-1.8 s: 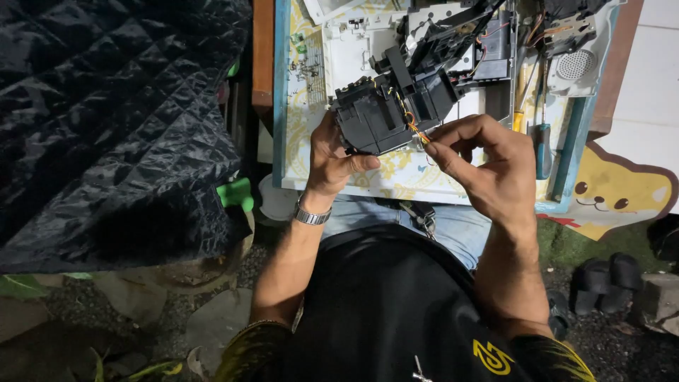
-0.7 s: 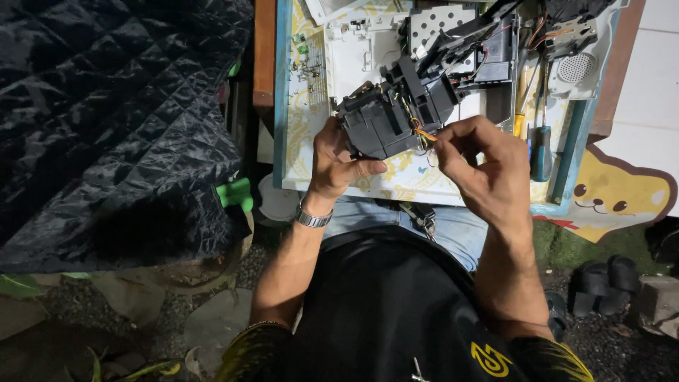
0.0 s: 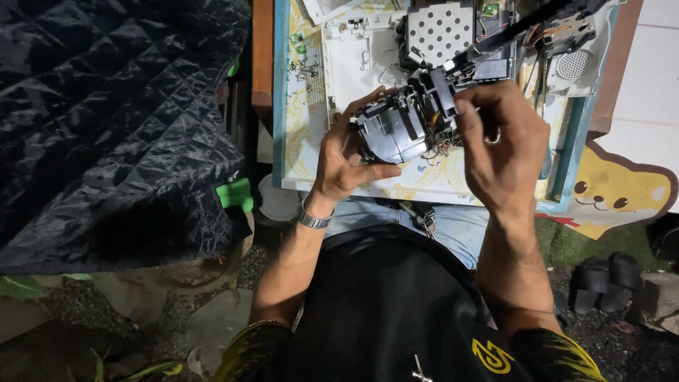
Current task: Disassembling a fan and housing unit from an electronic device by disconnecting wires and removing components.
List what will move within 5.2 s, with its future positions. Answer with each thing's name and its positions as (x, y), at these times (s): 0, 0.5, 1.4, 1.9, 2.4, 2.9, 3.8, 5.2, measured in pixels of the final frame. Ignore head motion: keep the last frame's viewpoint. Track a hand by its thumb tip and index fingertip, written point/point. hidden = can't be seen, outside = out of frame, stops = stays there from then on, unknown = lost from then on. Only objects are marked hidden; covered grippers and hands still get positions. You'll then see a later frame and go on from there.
black blower fan and housing assembly: (412, 111) (405, 96) (401, 90) (407, 81) (408, 93) (399, 88) (412, 61) (390, 78)
left hand: (400, 175)/(377, 92) (387, 148)/(369, 100) (400, 148)/(370, 99) (365, 109)/(361, 133) (353, 100)/(401, 104) (338, 100)/(380, 83) (388, 129)/(328, 27) (406, 81)/(387, 1)
right hand: (465, 104)/(458, 109) (461, 154)/(458, 159) (434, 142)/(457, 100) (438, 121)/(448, 90) (449, 80)/(455, 56) (442, 83)/(455, 54) (459, 97)/(462, 86) (510, 140)/(519, 137)

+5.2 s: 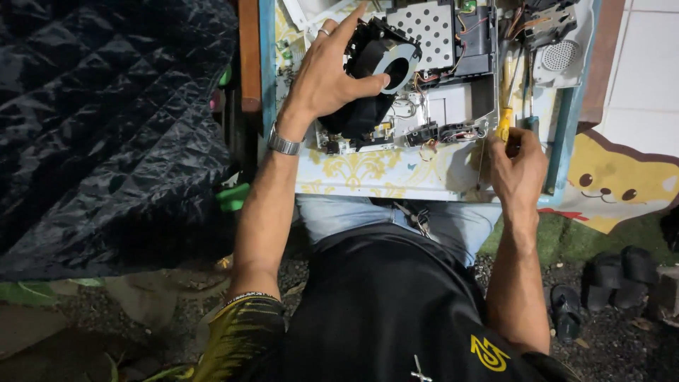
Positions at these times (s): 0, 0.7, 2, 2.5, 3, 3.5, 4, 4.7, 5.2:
black blower fan and housing assembly: (369, 80) (379, 87) (354, 89) (354, 89) (358, 94) (357, 94) (346, 93) (343, 96) (340, 92)
long black-handled screwdriver: (529, 119) (537, 115) hidden (536, 145) (513, 132) (511, 131) (497, 131) (501, 133) (495, 123)
left hand: (384, 82)/(362, 5) (390, 85)/(372, 9) (367, 87)/(332, 18) (367, 88)/(324, 18) (380, 97)/(340, 22) (380, 97)/(338, 21) (369, 96)/(329, 23) (366, 103)/(328, 29) (363, 94)/(321, 24)

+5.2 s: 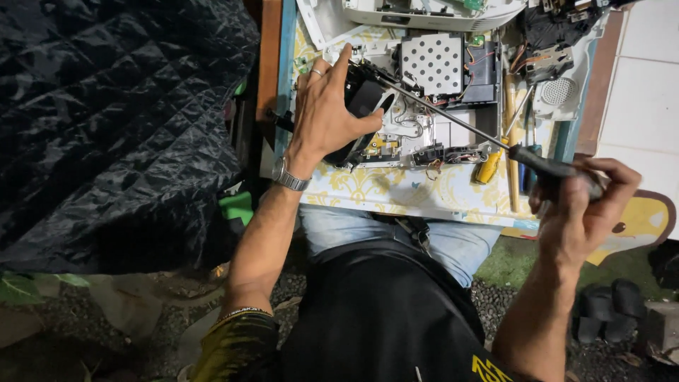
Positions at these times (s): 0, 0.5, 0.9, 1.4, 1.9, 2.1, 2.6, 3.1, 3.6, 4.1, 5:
black blower fan and housing assembly: (359, 109) (358, 107) (355, 106) (358, 106) (356, 105) (353, 102) (339, 101) (328, 98) (317, 93) (332, 82) (333, 85)
long black-handled screwdriver: (505, 147) (498, 142) (501, 139) (501, 139) (501, 142) (503, 145) (504, 148) (497, 148) (476, 150) (472, 147) (521, 160)
left hand: (380, 113)/(346, 46) (379, 111)/(342, 42) (377, 111)/(340, 45) (380, 107)/(340, 43) (385, 108)/(342, 42) (384, 109)/(343, 40) (376, 115)/(348, 39) (373, 118)/(358, 38) (346, 100)/(365, 41) (331, 95)/(387, 66) (327, 73)/(309, 17)
right hand: (577, 177)/(590, 170) (608, 168)/(564, 160) (563, 168)/(578, 158) (548, 174)/(566, 165) (549, 173)/(567, 167) (552, 175)/(570, 170) (552, 177)/(569, 173) (545, 176)/(560, 170) (516, 172)/(531, 163) (513, 168)/(526, 161) (579, 208)/(602, 195)

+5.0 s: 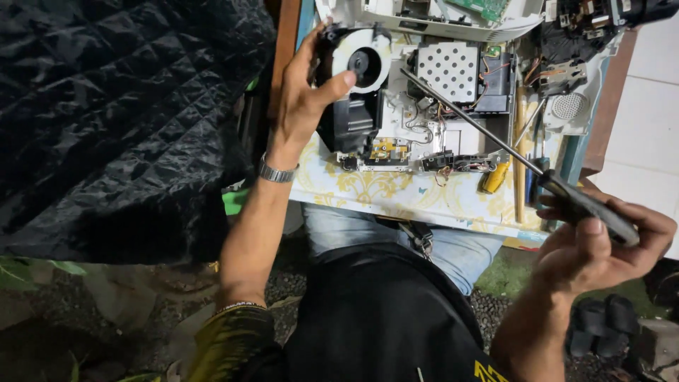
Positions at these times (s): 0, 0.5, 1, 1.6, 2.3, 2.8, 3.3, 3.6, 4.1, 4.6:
black blower fan and housing assembly: (353, 87) (357, 96) (360, 99) (347, 96) (344, 94) (343, 93) (345, 90) (348, 90) (346, 86) (351, 89)
long black-handled screwdriver: (536, 172) (520, 185) (510, 169) (486, 148) (476, 157) (466, 148) (473, 131) (489, 123) (484, 121) (491, 124)
left hand: (349, 74)/(333, 18) (349, 89)/(337, 30) (356, 89)/(337, 29) (339, 83)/(335, 45) (339, 82)/(317, 27) (337, 84)/(309, 29) (339, 83)/(309, 30) (344, 81)/(312, 31) (341, 78)/(307, 25) (345, 82)/(314, 31)
right hand: (593, 222)/(616, 211) (578, 236)/(616, 234) (560, 211)/(608, 198) (531, 209)/(548, 180) (531, 234)/(516, 226) (506, 198)/(515, 173) (515, 182)/(550, 163) (544, 144)/(590, 109) (550, 161)/(570, 146) (570, 148)/(583, 127)

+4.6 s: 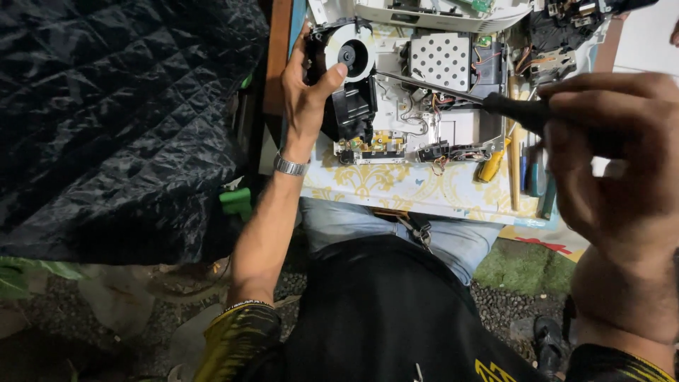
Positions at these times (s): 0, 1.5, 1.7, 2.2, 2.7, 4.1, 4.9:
black blower fan and housing assembly: (346, 79) (354, 63) (371, 84) (376, 75) (358, 62) (384, 108) (411, 93)
long black-handled screwdriver: (485, 102) (515, 121) (516, 139) (509, 152) (539, 151) hidden (509, 149)
left hand: (339, 71)/(307, 22) (376, 78)/(318, 17) (408, 107)/(393, 40) (420, 106)/(417, 25) (348, 46)/(343, 2) (367, 93)/(376, 48) (431, 97)/(389, 42)
right hand: (562, 121)/(574, 99) (565, 146)/(598, 151) (561, 164)/(590, 166) (552, 178)/(577, 180) (600, 182)/(608, 183) (444, 149)/(463, 108) (388, 120)/(442, 54)

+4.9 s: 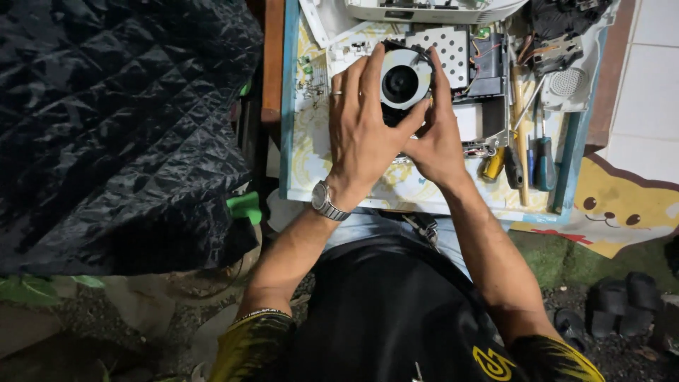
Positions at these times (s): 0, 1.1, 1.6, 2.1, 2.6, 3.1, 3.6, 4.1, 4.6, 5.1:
black blower fan and housing assembly: (403, 95) (403, 99) (402, 101) (407, 99) (405, 98) (401, 98) (395, 104) (395, 107) (401, 116) (404, 118)
left hand: (425, 98)/(377, 46) (387, 116)/(385, 62) (382, 114)/(381, 75) (393, 112)/(379, 71) (394, 113)/(384, 62) (404, 104)/(372, 45) (386, 97)/(375, 51) (387, 89)/(393, 51) (392, 110)/(391, 69) (394, 114)/(386, 79)
right hand: (381, 125)/(434, 53) (403, 101)/(427, 66) (406, 105)/(435, 63) (404, 102)/(426, 72) (408, 107)/(423, 72) (399, 113)/(442, 67) (389, 120)/(429, 60) (392, 123)/(422, 67) (434, 95)/(430, 73) (437, 96)/(433, 77)

